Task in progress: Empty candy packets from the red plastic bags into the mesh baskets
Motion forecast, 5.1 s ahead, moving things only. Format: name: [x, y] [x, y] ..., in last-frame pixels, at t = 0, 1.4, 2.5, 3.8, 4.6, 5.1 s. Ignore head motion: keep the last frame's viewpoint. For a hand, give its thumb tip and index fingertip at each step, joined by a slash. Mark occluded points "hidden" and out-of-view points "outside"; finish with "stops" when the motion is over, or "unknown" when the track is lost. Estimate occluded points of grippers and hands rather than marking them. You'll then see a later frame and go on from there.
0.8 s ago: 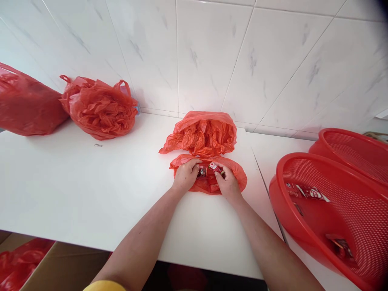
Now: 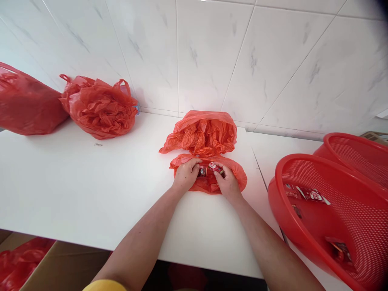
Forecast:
red plastic bag: [208, 177] [212, 178] [212, 195] outside outside [220, 271]
left hand: [197, 166]/[203, 163] [200, 176]/[204, 168] [176, 182]/[175, 180] [213, 191]/[208, 192] [221, 204]/[235, 199] [214, 210]/[213, 215]
right hand: [216, 172]/[214, 164] [227, 198]/[225, 181] [239, 208]/[241, 193] [327, 253]/[307, 246] [212, 236]/[214, 234] [238, 205]/[216, 200]

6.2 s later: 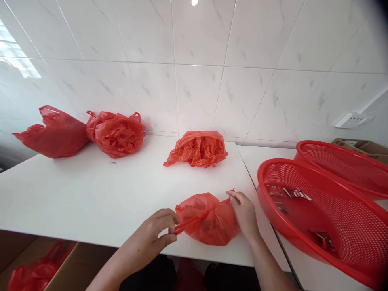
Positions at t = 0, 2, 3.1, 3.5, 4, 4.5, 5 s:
red plastic bag: [208, 219] outside hidden hidden hidden hidden hidden
left hand: [172, 233]/[172, 237] outside [117, 187]/[113, 179] [188, 167]/[184, 154] [184, 162]/[186, 161] [185, 162]/[179, 151] [181, 161]/[182, 161]

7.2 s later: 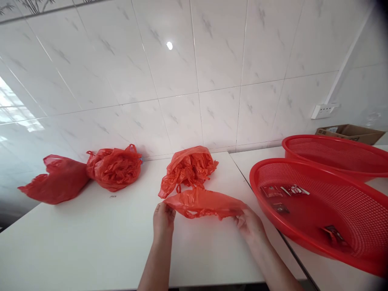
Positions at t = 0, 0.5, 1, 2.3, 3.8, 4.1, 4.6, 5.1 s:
red plastic bag: [203, 203] [212, 215] [212, 211] [212, 223] [210, 214] [211, 213] [211, 213] [214, 213]
handful of red candy packets: [284, 191] [284, 191] [284, 191] [284, 191] [284, 191] [281, 189] [260, 193] [238, 198]
left hand: [170, 201]/[168, 206] [204, 230]/[198, 208] [192, 211]/[193, 219] [199, 236]/[204, 213] [187, 217]/[181, 211] stops
right hand: [236, 203]/[236, 202] [230, 205]/[231, 207] [223, 219]/[213, 213] [226, 197]/[228, 202] [324, 226]/[317, 219] [294, 193]/[288, 191] unknown

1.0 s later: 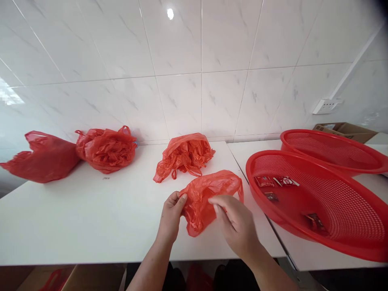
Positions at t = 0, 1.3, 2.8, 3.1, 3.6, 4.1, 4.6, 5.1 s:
red plastic bag: [207, 196] [205, 207] [204, 199] [205, 199] [205, 198] [208, 198] [204, 201] [205, 198]
handful of red candy packets: [276, 182] [276, 182] [276, 182] [273, 180] [253, 183] [232, 186] [210, 189] [204, 196]
left hand: [187, 196]/[187, 203] [192, 218]/[197, 197] [181, 201]/[175, 195] stops
right hand: [218, 204]/[209, 198] [220, 184]/[222, 189] [308, 213]/[303, 207] [286, 183]/[280, 182] unknown

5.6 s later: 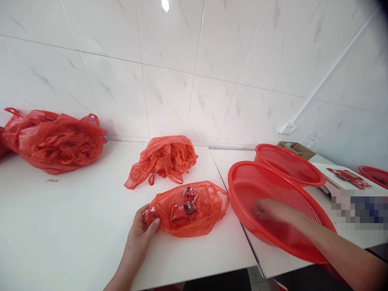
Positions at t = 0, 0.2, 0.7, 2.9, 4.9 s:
red plastic bag: [189, 210] [189, 211] [184, 213] [192, 209] [184, 221]
dark candy packet: [259, 210] [256, 191] [205, 205] [199, 213] hidden
right hand: [260, 207]/[265, 208] [257, 196]/[256, 196] [214, 208]/[203, 198] [219, 208]/[221, 200] unknown

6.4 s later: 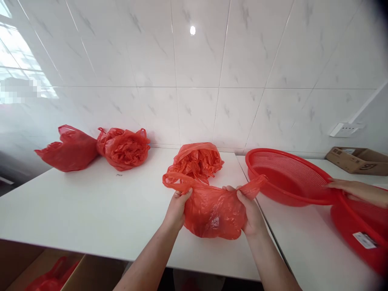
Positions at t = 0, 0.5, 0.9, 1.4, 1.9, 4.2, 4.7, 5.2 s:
red plastic bag: [213, 212] [208, 221] [210, 227] [209, 231] [211, 228] [129, 190] stops
left hand: [192, 189]/[193, 187] [196, 188]/[196, 187] [210, 207]/[201, 186] [204, 204]/[208, 198] [196, 214]/[196, 216] [158, 196]/[147, 183] [181, 180]/[173, 169] [174, 179]/[176, 182]
right hand: [237, 191]/[232, 191] [211, 194]/[205, 184] [210, 195]/[208, 199] [212, 212]/[212, 194] [225, 204]/[219, 194] [220, 234]/[215, 223] [205, 221]/[199, 206] [194, 184]/[194, 174]

